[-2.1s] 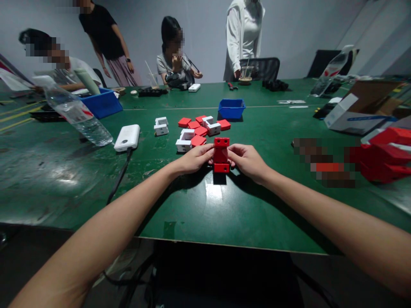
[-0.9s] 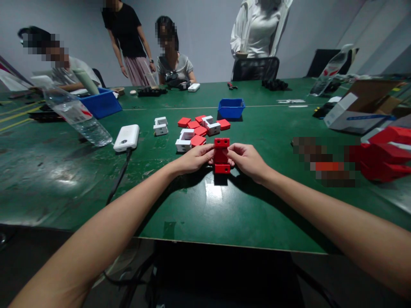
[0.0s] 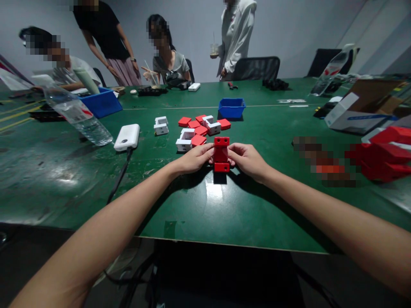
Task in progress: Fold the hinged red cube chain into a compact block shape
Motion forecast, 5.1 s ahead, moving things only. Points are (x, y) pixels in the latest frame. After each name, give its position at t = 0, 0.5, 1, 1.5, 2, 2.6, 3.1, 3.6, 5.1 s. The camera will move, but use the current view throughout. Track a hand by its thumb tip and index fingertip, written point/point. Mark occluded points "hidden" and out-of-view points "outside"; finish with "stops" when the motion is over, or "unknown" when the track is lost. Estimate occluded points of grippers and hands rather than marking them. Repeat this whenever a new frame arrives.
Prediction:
left hand: (220, 151)/(224, 153) (220, 151)/(225, 153) (221, 151)/(224, 153) (220, 151)/(226, 150) (220, 151)/(226, 149) (220, 150)/(225, 151) (220, 151)/(224, 151) (220, 150)/(223, 152) (225, 154)/(215, 144)
right hand: (219, 152)/(224, 156) (219, 152)/(224, 157) (220, 150)/(224, 157) (222, 150)/(224, 156) (221, 150)/(223, 155) (221, 150)/(223, 156) (220, 151)/(223, 155) (220, 151)/(224, 156) (231, 134)/(227, 145)

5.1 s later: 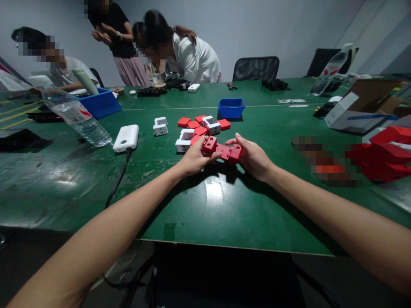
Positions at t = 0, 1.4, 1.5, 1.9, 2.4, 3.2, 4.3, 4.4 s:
left hand: (225, 155)/(215, 145) (216, 146)/(210, 146) (218, 149)/(212, 148) (218, 156)/(211, 149) (217, 155)/(213, 142) (222, 158)/(219, 136) (212, 140)/(210, 142) (214, 144)/(211, 139)
right hand: (231, 135)/(227, 146) (221, 158)/(224, 145) (220, 159)/(223, 145) (220, 159)/(226, 145) (219, 159)/(226, 148) (219, 165)/(222, 151) (219, 157)/(229, 147) (220, 158)/(230, 146)

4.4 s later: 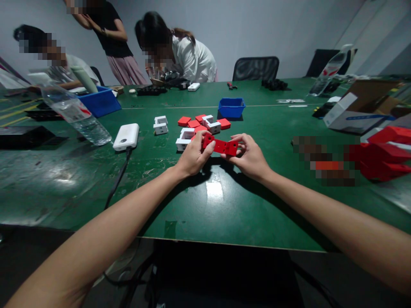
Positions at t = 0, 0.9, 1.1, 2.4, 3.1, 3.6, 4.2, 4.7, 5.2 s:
red U-shaped plastic block: (220, 146) (223, 143) (221, 142) (220, 149) (221, 152) (224, 156) (224, 159) (222, 155) (225, 150)
left hand: (214, 143)/(211, 137) (218, 155)/(215, 137) (210, 151)/(211, 134) (214, 155)/(210, 142) (223, 162)/(223, 138) (227, 166)/(223, 151) (229, 169)/(225, 151) (228, 167)/(217, 152) (222, 158)/(214, 150)
right hand: (220, 156)/(231, 145) (222, 158)/(226, 142) (221, 152)/(225, 135) (225, 157)/(227, 145) (220, 161)/(220, 150) (219, 164)/(220, 157) (220, 167)/(218, 162) (227, 161)/(230, 153) (234, 156)/(233, 146)

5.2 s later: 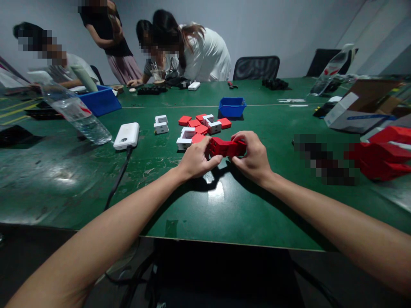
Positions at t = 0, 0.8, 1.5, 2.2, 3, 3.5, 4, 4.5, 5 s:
left hand: (223, 157)/(215, 149) (210, 155)/(218, 140) (221, 154)/(217, 136) (213, 157)/(216, 145) (220, 159)/(218, 152) (220, 155)/(213, 142) (225, 159)/(211, 138) (224, 158)/(211, 139) (220, 159)/(218, 136)
right hand: (235, 155)/(234, 145) (232, 154)/(234, 135) (230, 154)/(233, 138) (223, 157)/(227, 138) (222, 159)/(222, 137) (229, 151)/(227, 129) (227, 154)/(232, 139) (229, 153)/(233, 136) (227, 158)/(227, 135)

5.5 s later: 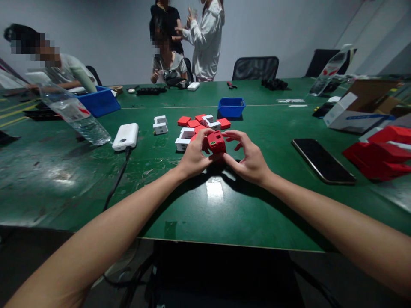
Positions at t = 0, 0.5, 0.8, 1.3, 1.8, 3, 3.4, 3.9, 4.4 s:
red U-shaped plastic block: (215, 144) (216, 147) (218, 150) (216, 145) (217, 145) (217, 156) (220, 150) (215, 144) (222, 149)
left hand: (223, 156)/(215, 134) (223, 157)/(212, 137) (224, 157)/(213, 140) (219, 153)/(209, 138) (220, 154)/(210, 140) (226, 171)/(223, 134) (226, 161)/(221, 140) (223, 148)/(211, 134) (227, 159)/(216, 142)
right hand: (225, 156)/(224, 135) (224, 159)/(228, 146) (228, 156)/(230, 141) (229, 152)/(233, 133) (227, 152)/(232, 129) (220, 163)/(217, 145) (219, 159)/(222, 141) (220, 161)/(218, 144) (234, 136)/(230, 141)

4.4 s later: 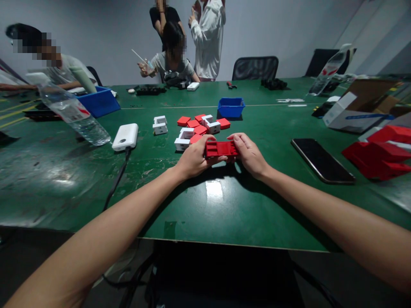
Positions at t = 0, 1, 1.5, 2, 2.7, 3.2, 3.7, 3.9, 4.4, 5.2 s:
left hand: (226, 159)/(216, 142) (220, 156)/(212, 150) (220, 158)/(219, 133) (216, 150)/(214, 139) (214, 152)/(209, 141) (216, 147)/(212, 133) (214, 147)/(210, 134) (214, 150)/(207, 135) (214, 151)/(207, 138) (220, 161)/(218, 141)
right hand: (233, 136)/(229, 141) (224, 147)/(226, 136) (223, 154)/(226, 139) (222, 155)/(224, 136) (228, 150)/(227, 139) (228, 153)/(228, 144) (219, 162)/(224, 141) (221, 162)/(223, 142) (220, 161)/(220, 146) (229, 152)/(223, 144)

